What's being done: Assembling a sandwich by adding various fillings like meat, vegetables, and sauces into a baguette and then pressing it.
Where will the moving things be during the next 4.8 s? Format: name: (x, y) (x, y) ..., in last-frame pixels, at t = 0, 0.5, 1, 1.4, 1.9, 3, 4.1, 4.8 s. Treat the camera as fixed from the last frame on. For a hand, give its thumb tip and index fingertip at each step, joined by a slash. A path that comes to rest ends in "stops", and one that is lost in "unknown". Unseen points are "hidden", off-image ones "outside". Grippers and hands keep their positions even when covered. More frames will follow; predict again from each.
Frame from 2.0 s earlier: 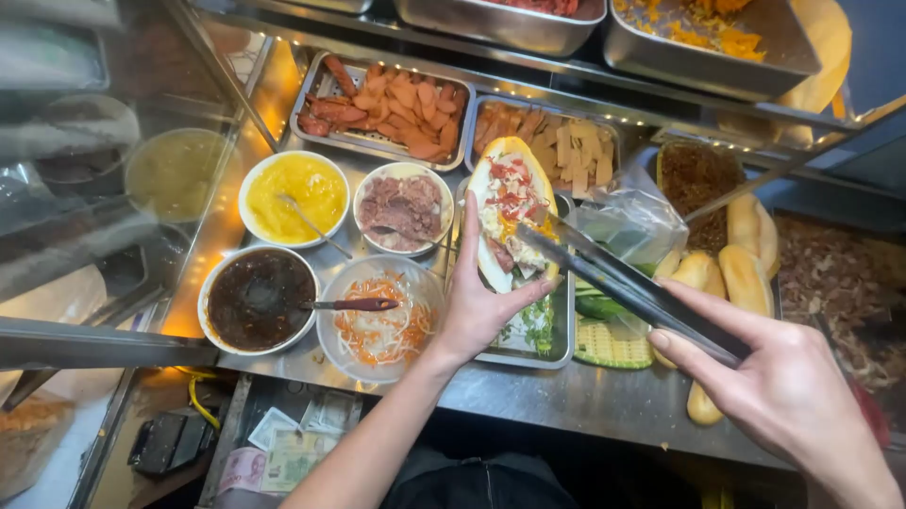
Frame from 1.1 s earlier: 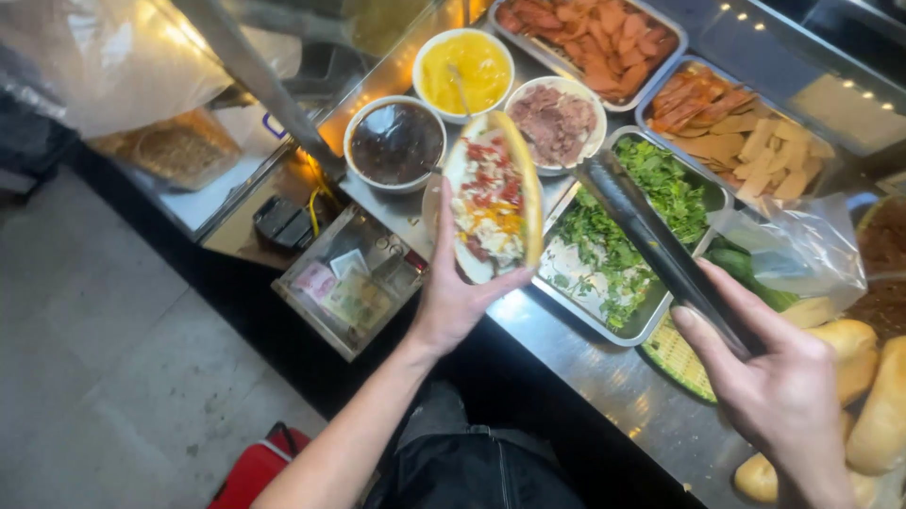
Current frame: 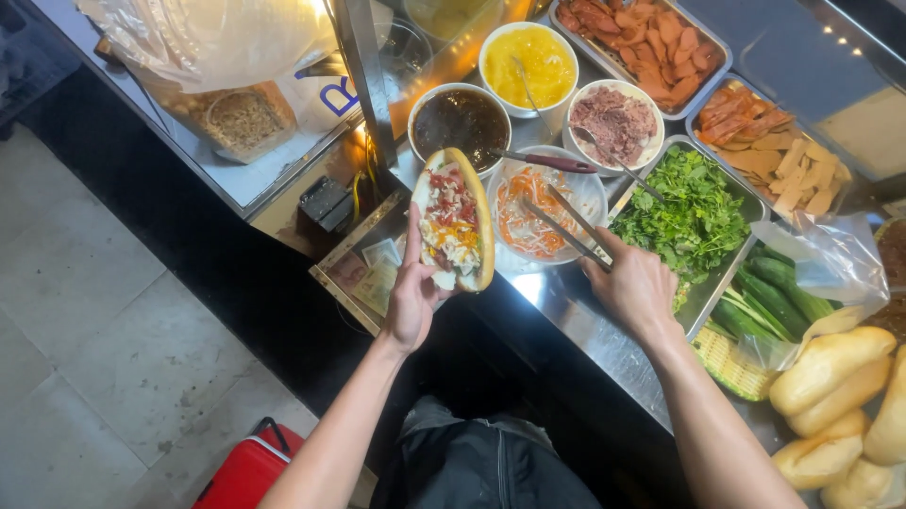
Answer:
filled baguette sandwich: (453, 221) (482, 213) (530, 207) (529, 200) (482, 216) (561, 206) outside outside
metal tongs: (578, 230) (601, 258) (623, 244) (621, 274) (594, 242) (647, 274) outside outside
left hand: (433, 267)/(412, 202) (468, 258)/(449, 192) (516, 249)/(490, 187) (514, 237)/(484, 180) (470, 263)/(443, 197) (539, 244)/(515, 181) outside/(888, 289) outside
right hand: (582, 262)/(590, 231) (604, 292)/(614, 261) (635, 301)/(650, 254) (633, 326)/(647, 279) (607, 267)/(614, 236) (646, 342)/(679, 293) outside outside

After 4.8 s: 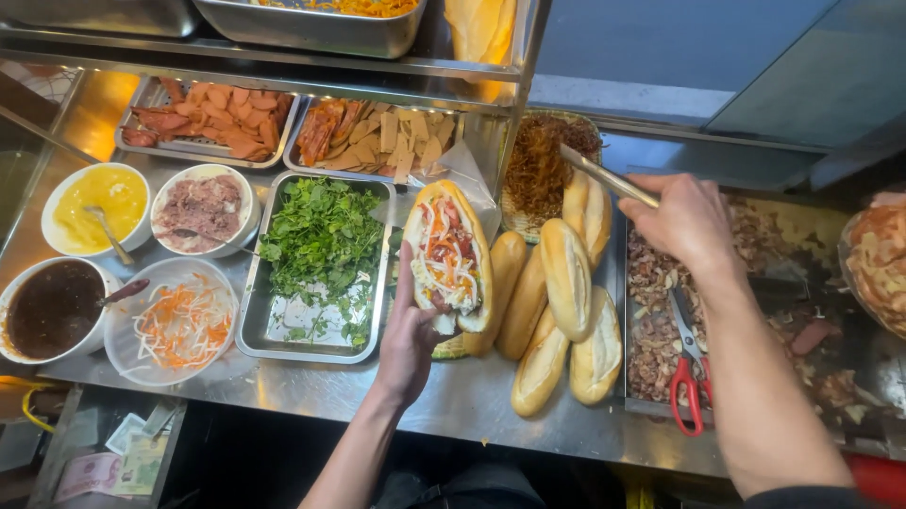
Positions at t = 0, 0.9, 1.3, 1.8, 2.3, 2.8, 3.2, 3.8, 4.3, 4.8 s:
filled baguette sandwich: (449, 257) (419, 275) (423, 280) (439, 271) (427, 273) (432, 271) (432, 276) (456, 259) (466, 269) (464, 269)
metal tongs: (623, 187) (599, 207) (612, 207) (616, 207) (562, 176) (597, 222) (551, 169) (635, 194) (610, 208) (575, 256)
left hand: (442, 314)/(405, 235) (399, 332)/(381, 256) (413, 341)/(390, 255) (424, 329)/(404, 245) (418, 336)/(397, 251) (418, 331)/(398, 247) (421, 334)/(400, 252) (435, 305)/(421, 234) (448, 310)/(432, 240) (446, 309)/(429, 243)
right hand: (614, 217)/(620, 196) (604, 237)/(609, 208) (597, 240)/(615, 215) (608, 244)/(623, 217) (564, 202)/(572, 178) (586, 244)/(604, 223) (566, 176)/(569, 158) (648, 232)/(652, 202) (609, 233)/(614, 210) (595, 299)/(590, 262)

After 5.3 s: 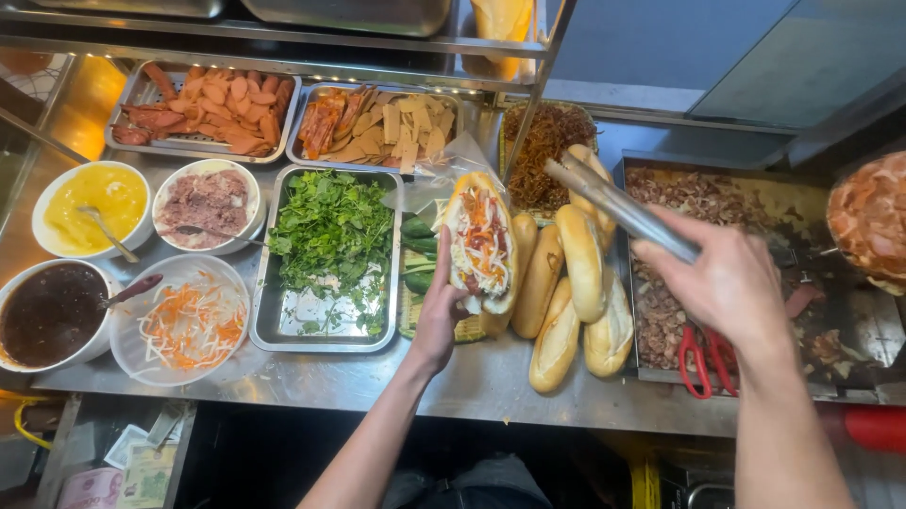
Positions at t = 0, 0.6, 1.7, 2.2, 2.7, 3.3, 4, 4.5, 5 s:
filled baguette sandwich: (481, 242) (467, 248) (473, 254) (471, 254) (473, 254) (485, 255) (478, 248) (464, 255) (457, 255)
metal tongs: (623, 211) (613, 142) (617, 149) (593, 191) (612, 184) (637, 159) (572, 294) (608, 208) (599, 185)
left hand: (467, 292)/(444, 224) (454, 296)/(428, 230) (467, 311)/(435, 233) (460, 306)/(431, 235) (455, 300)/(434, 235) (467, 299)/(448, 232) (458, 290)/(441, 227) (446, 300)/(427, 236) (442, 301)/(420, 235)
right hand: (643, 253)/(652, 206) (614, 155)/(630, 136) (623, 174)/(632, 147) (617, 215)/(607, 195) (617, 201)/(613, 187) (632, 181)/(645, 158) (599, 340)/(594, 275) (618, 234)/(621, 201) (605, 197)/(601, 181)

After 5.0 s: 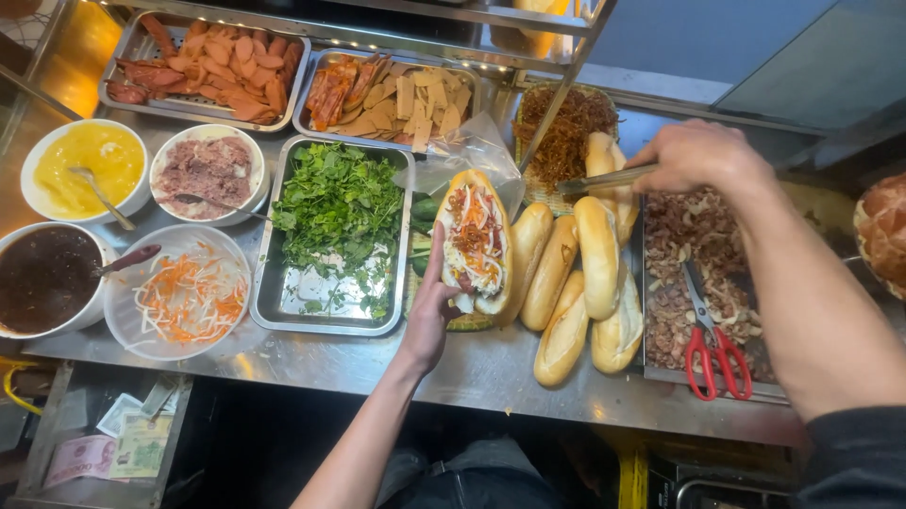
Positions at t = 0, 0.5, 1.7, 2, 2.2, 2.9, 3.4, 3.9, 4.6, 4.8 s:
filled baguette sandwich: (474, 242) (489, 230) (289, 333) (184, 367) (116, 386) (61, 354) (89, 348) (90, 353) outside outside
metal tongs: (623, 177) (674, 190) (352, 255) (227, 267) (165, 290) (116, 373) (90, 379) (160, 390) (336, 278) (317, 301)
left hand: (456, 290)/(436, 218) (475, 268)/(452, 207) (215, 422)/(190, 325) (45, 388)/(147, 322) (31, 388)/(115, 330) outside/(42, 328) (22, 379)/(66, 317) (57, 414)/(86, 337) outside outside
right hand: (629, 190)/(624, 172) (702, 223)/(688, 186) (345, 290)/(312, 294) (235, 332)/(212, 328) (179, 352)/(203, 310) (177, 436)/(142, 381) (141, 446)/(125, 366) (211, 438)/(185, 375) (360, 315)/(372, 274) (211, 328)/(234, 273)

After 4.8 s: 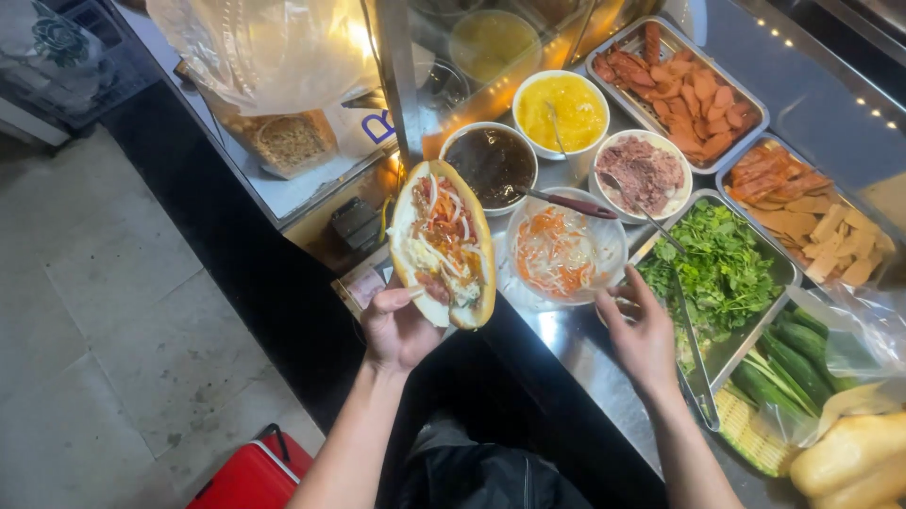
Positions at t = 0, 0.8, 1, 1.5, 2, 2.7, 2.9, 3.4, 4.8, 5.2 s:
filled baguette sandwich: (442, 245) (428, 216) (440, 197) (466, 151) (469, 179) (428, 197) (440, 199) (576, 227) (727, 283) (710, 266)
metal tongs: (687, 346) (687, 346) (687, 346) (687, 346) (687, 346) (687, 346) (687, 346) (676, 333) (787, 414) (816, 353)
sauce ladle with a dark red handle: (545, 197) (569, 155) (579, 150) (617, 195) (618, 152) (522, 200) stops
left hand: (419, 298)/(432, 222) (392, 251)/(416, 201) (404, 219)/(435, 185) (434, 170)/(452, 119) (415, 208)/(462, 161) (375, 187)/(420, 176) (388, 189)/(439, 176) (525, 192)/(598, 196) (693, 257)/(737, 245) (690, 247)/(718, 237)
right hand: (592, 297)/(626, 267) (614, 153)/(605, 152) (641, 154)/(628, 154) (691, 204)/(680, 203) (693, 217)/(691, 193) (522, 227)/(522, 210) (512, 224)/(516, 206) (672, 360)/(707, 366) (754, 469)/(793, 437) (769, 415)/(822, 384)

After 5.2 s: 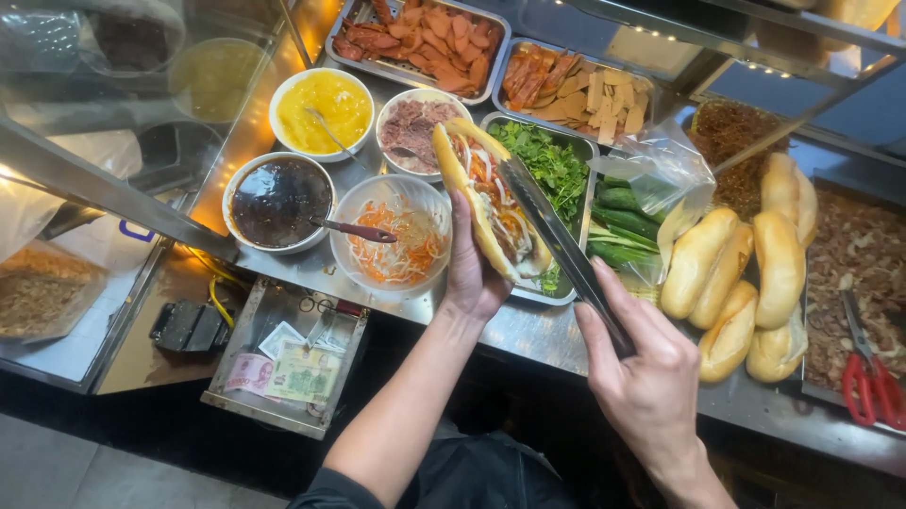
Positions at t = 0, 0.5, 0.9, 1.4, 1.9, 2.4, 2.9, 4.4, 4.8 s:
filled baguette sandwich: (491, 202) (536, 235) (779, 380) outside outside outside outside hidden hidden
metal tongs: (563, 252) (582, 248) (528, 264) stops
left hand: (455, 201)/(492, 169) (543, 229)/(549, 207) (802, 393)/(790, 363) outside outside outside outside (838, 276)/(798, 261) (846, 323)/(828, 291)
right hand: (580, 311)/(600, 262) (566, 291)/(576, 268) (746, 452)/(824, 436) outside outside outside outside (846, 474)/(823, 458) (813, 443)/(795, 425)

